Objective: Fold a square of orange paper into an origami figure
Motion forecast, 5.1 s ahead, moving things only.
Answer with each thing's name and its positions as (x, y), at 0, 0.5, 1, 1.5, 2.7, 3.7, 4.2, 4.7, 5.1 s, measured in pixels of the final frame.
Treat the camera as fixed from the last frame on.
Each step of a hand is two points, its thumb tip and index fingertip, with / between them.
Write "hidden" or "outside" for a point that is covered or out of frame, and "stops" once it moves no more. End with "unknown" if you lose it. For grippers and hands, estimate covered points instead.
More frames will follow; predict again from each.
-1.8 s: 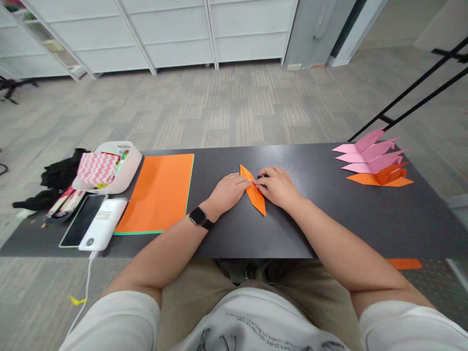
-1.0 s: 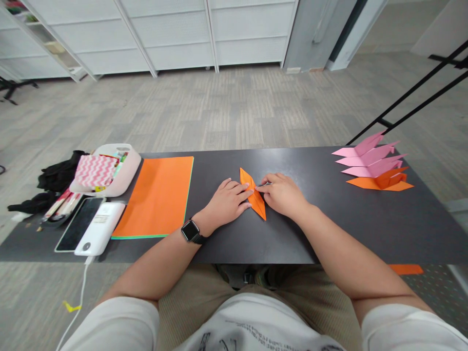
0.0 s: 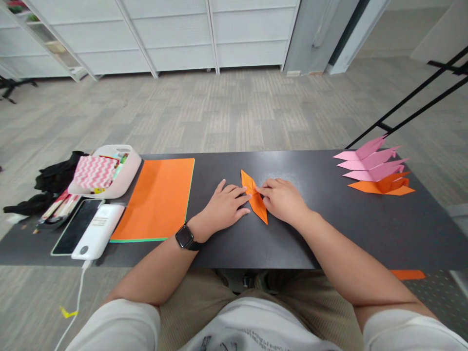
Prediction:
partly folded orange origami paper: (254, 197) (255, 198) (255, 197) (254, 197) (253, 190) (247, 180) (245, 187) (250, 195) (250, 195)
left hand: (248, 210)/(252, 200) (248, 193)/(248, 192) (249, 195)/(248, 188) (244, 191)/(244, 181) (246, 190)/(237, 182) (247, 189)/(246, 176) (235, 189)/(246, 189) (241, 199)/(248, 196) (245, 195)/(249, 199)
right hand: (265, 195)/(255, 191) (258, 190)/(252, 182) (257, 188)/(252, 183) (256, 190)/(252, 182) (256, 185)/(257, 183) (260, 179)/(257, 180) (253, 197)/(246, 196) (262, 193)/(248, 195) (262, 192)/(249, 193)

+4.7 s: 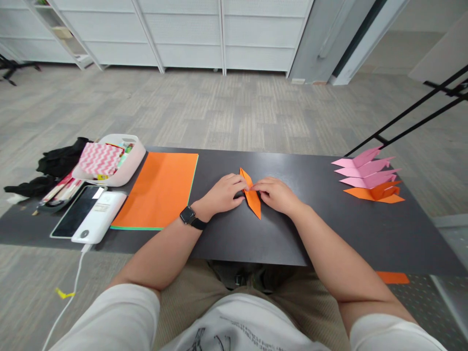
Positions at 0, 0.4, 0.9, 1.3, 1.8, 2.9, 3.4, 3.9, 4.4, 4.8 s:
partly folded orange origami paper: (250, 193) (250, 192) (250, 187) (250, 184) stops
left hand: (242, 196)/(249, 193) (246, 193)/(250, 196) (243, 190)/(249, 188) (244, 192)/(247, 193) (243, 189)/(247, 180) (244, 189)/(246, 185) (244, 192)/(248, 186) (244, 192)/(246, 188) (244, 192)/(245, 188) (244, 193)/(243, 190)
right hand: (262, 192)/(248, 193) (263, 191)/(250, 191) (254, 188)/(247, 189) (254, 192)/(251, 192) (253, 188)/(249, 175) (252, 186)/(248, 181) (252, 189)/(246, 184) (252, 188)/(246, 180) (254, 187)/(248, 181) (253, 190)/(248, 188)

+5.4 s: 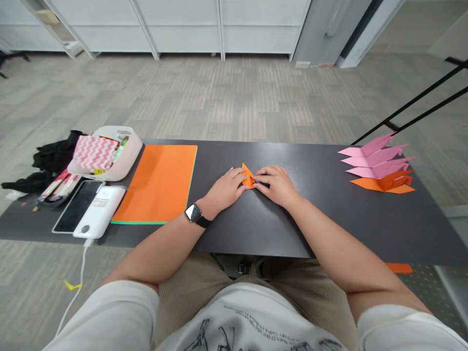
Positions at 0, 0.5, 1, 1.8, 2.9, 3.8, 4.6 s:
left hand: (246, 186)/(248, 179) (246, 186)/(248, 176) (246, 186)/(248, 177) (248, 193)/(251, 188) (247, 204)/(249, 193) (240, 196)/(245, 195) (242, 183)/(239, 177)
right hand: (254, 184)/(249, 180) (253, 184)/(251, 180) (255, 181)/(251, 176) (253, 184)/(250, 178) (252, 185)/(250, 178) (254, 184)/(252, 169) (259, 178)/(256, 173)

